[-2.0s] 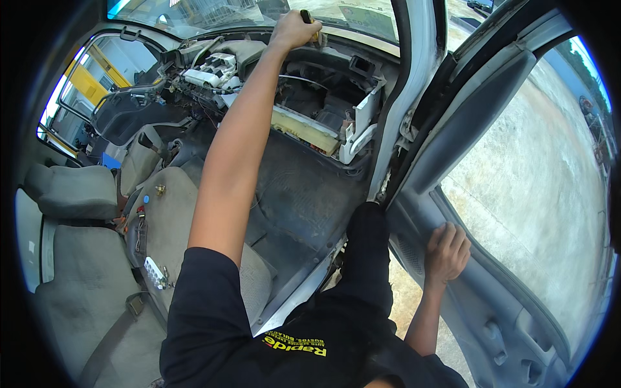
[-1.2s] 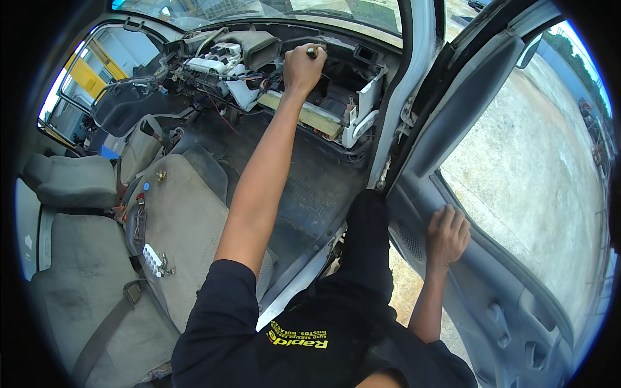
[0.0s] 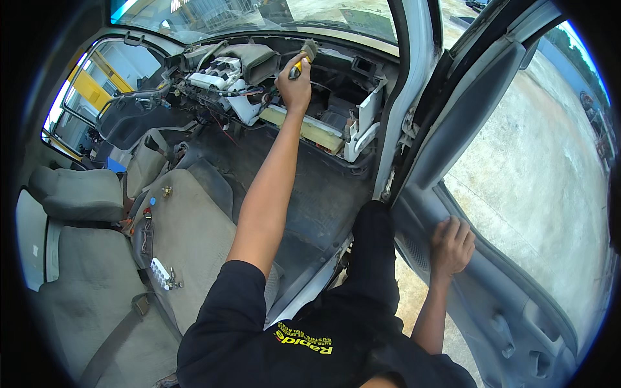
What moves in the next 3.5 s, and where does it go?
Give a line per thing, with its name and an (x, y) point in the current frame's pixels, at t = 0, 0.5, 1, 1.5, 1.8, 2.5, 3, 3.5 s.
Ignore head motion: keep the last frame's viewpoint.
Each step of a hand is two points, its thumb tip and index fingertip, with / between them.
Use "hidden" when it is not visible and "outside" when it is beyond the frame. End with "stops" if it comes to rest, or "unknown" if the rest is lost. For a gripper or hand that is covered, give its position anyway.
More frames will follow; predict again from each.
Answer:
yellow-and-black handled paintbrush: (303, 60) (307, 60) (292, 62) (276, 57) (282, 64) (288, 71) (273, 176) (295, 223)
left hand: (304, 61)/(303, 58) (309, 57)/(310, 52) (294, 57)/(294, 55) (283, 50)/(285, 48) (287, 56)/(287, 55) (296, 67)/(292, 63) (275, 177)/(268, 167) (306, 234)/(295, 215)
right hand: (451, 219)/(454, 218) (449, 220)/(453, 218) (449, 221)/(453, 218) (450, 221)/(453, 219) (450, 221)/(454, 220) (451, 221)/(454, 219) (450, 222)/(453, 218) (318, 241)/(320, 234)

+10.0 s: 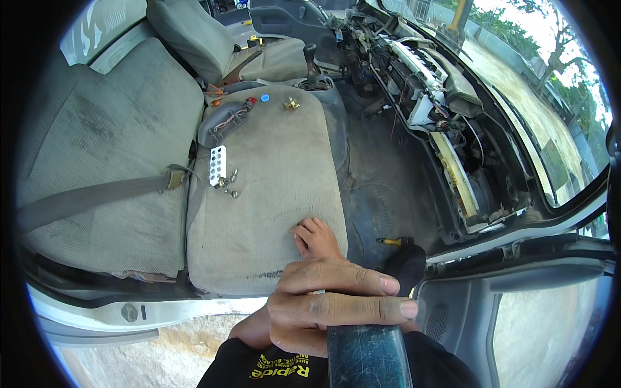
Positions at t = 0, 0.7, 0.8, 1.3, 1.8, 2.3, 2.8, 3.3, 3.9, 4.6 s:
small dark blue vape device: (367, 351) (370, 351) (372, 353) (372, 355) (372, 355) (372, 356) (388, 354) (399, 369) (388, 349) (246, 218)
left hand: (397, 338)/(396, 329) (403, 330)/(407, 341) (404, 333)/(406, 344) (409, 335)/(405, 339) (409, 333)/(406, 337) (408, 337)/(406, 342) (417, 340)/(427, 342) (431, 359)/(440, 356) (414, 350)/(424, 345) (253, 230)/(251, 209)
right hand: (297, 238)/(295, 234) (298, 239)/(295, 234) (298, 238)/(296, 235) (298, 239)/(295, 235) (297, 240)/(295, 235) (296, 239)/(293, 233) outside/(562, 364) unknown

